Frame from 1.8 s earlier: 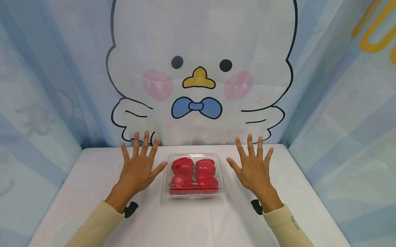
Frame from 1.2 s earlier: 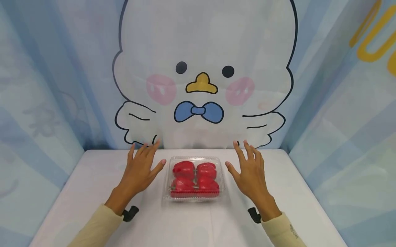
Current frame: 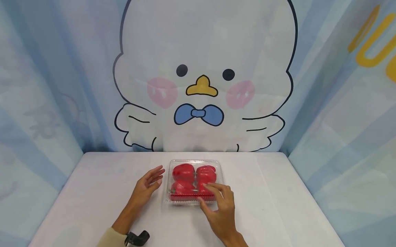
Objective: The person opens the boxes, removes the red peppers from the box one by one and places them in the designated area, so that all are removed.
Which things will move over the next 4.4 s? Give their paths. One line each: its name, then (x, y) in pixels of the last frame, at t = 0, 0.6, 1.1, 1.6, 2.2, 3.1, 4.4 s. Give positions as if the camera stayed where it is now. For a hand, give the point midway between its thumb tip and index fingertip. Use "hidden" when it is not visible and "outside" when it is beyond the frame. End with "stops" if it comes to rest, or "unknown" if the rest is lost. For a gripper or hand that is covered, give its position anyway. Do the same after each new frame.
clear plastic hinged box lid: (194, 178) (194, 178) (195, 177) (195, 177) (195, 174) (197, 169) (199, 164)
left hand: (164, 173) (167, 175) (167, 176) (168, 177) (168, 178) (171, 181) (172, 181)
right hand: (202, 191) (193, 200) (193, 202) (194, 201) (195, 197) (199, 189) (203, 175)

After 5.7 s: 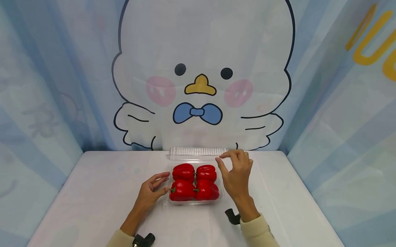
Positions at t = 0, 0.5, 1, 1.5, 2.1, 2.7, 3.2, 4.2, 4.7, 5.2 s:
clear plastic hinged box lid: (198, 154) (198, 150) (196, 147) (195, 145) (195, 141) (195, 139) stops
right hand: (220, 157) (226, 153) (225, 151) (225, 146) (224, 142) (222, 141) (220, 142) (217, 147) (212, 156) (206, 170)

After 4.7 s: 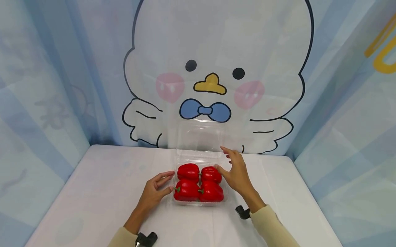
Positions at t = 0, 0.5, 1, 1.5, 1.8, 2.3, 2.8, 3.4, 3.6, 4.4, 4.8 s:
red bell pepper: (212, 192) (212, 192) (212, 192) (211, 190) (211, 190) (212, 189) (214, 187) (215, 185) (218, 183) (234, 175) (239, 174)
right hand: (219, 156) (213, 170) (208, 183) (206, 188) (205, 188) (206, 187) (208, 185) (210, 182) (213, 180) (230, 172) (235, 170)

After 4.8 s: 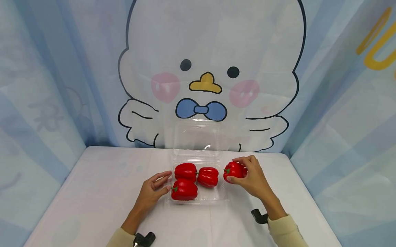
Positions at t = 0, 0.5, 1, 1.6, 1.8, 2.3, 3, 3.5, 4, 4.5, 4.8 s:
right hand: (232, 168) (235, 168) (236, 169) (234, 167) (234, 167) (233, 167) (228, 164) (215, 170) (206, 174) stops

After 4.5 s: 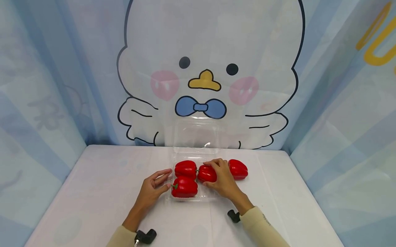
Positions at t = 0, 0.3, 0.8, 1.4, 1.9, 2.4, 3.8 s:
red bell pepper: (207, 174) (208, 174) (208, 175) (210, 174) (213, 172) (220, 171) (237, 176)
right hand: (205, 173) (205, 173) (205, 174) (207, 173) (211, 172) (217, 171) (235, 174)

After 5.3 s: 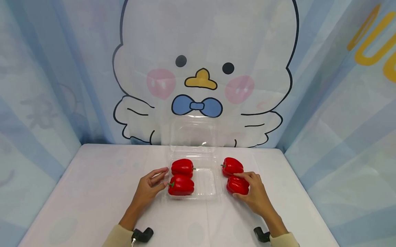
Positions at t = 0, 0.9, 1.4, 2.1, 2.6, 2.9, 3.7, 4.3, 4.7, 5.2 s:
right hand: (235, 183) (234, 185) (233, 184) (231, 179) (220, 174) (212, 174) (194, 178) (184, 181) (181, 182) (179, 182)

